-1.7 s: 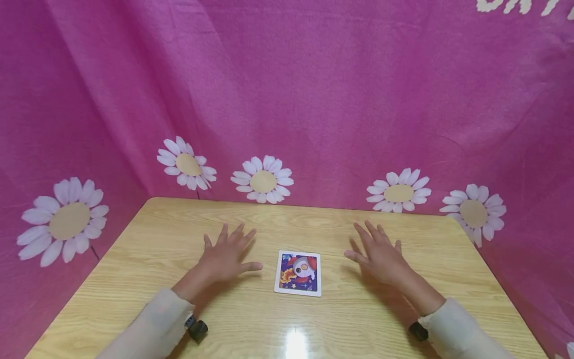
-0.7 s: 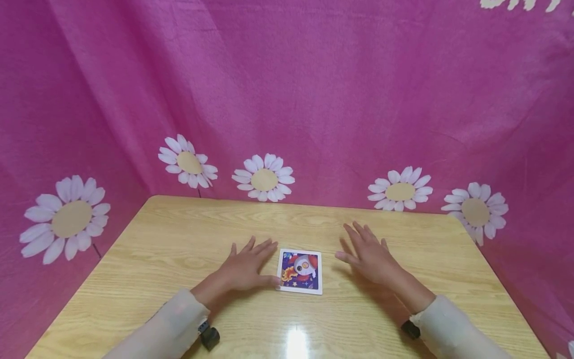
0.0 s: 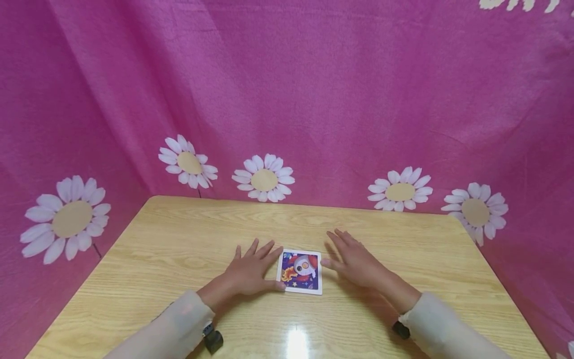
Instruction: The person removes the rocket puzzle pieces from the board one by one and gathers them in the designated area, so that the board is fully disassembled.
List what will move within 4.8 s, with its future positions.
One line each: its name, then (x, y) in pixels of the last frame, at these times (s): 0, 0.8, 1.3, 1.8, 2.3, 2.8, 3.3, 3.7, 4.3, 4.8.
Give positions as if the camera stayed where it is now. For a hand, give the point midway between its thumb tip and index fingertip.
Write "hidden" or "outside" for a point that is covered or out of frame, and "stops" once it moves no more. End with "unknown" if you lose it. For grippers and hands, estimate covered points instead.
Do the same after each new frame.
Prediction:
right hand: (327, 242) (307, 246) (299, 248) (296, 250) (295, 251) stops

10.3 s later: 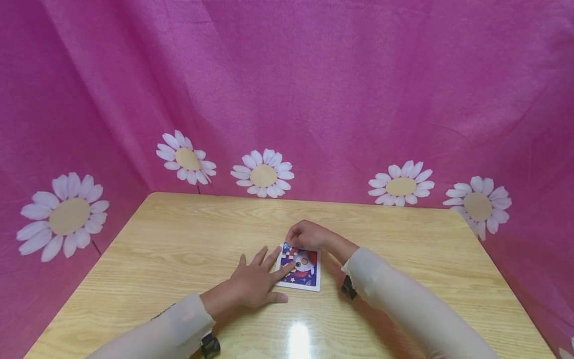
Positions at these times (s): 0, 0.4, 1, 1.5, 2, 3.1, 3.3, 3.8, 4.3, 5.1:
blue and red corner puzzle piece: (289, 249) (290, 248) (312, 247) (327, 247) (340, 245) (346, 244) stops
right hand: (293, 242) (294, 241) (313, 239) (327, 240) (340, 238) (345, 237) (345, 237) (348, 236) (349, 235) (341, 234)

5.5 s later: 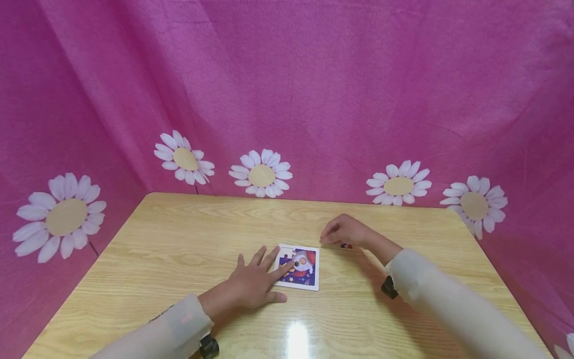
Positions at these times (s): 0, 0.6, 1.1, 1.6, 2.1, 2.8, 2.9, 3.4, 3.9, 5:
white and purple edge puzzle piece: (299, 254) (299, 254) (299, 254) (299, 254) (299, 254) (297, 254) (297, 254) (298, 254) (297, 252) (319, 249)
right hand: (324, 238) (309, 244) (307, 245) (307, 245) (302, 244) (301, 246) (301, 246) (300, 246) (300, 243) (319, 239)

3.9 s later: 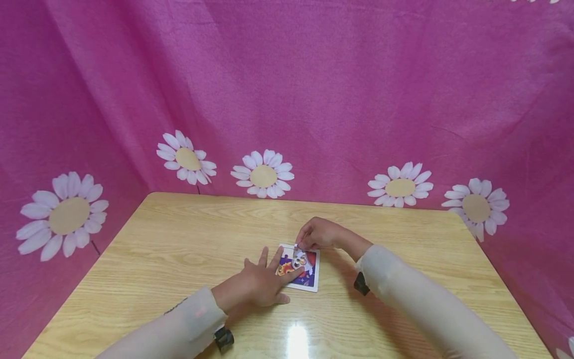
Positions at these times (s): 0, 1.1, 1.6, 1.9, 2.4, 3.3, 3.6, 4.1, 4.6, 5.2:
white and purple edge puzzle piece: (299, 252) (320, 250) (331, 249) (342, 248) (355, 247) (368, 247) stops
right hand: (301, 244) (320, 240) (332, 240) (341, 239) (354, 237) (365, 237) (366, 238) (367, 236) (366, 234) (352, 233)

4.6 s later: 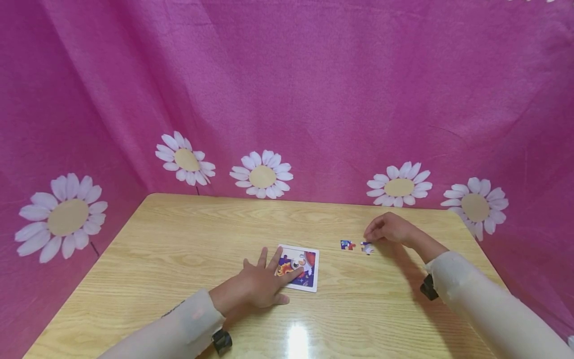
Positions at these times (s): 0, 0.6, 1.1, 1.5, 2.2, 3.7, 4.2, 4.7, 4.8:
right hand: (366, 234) (351, 233) (339, 234) (328, 240) (311, 242) stops

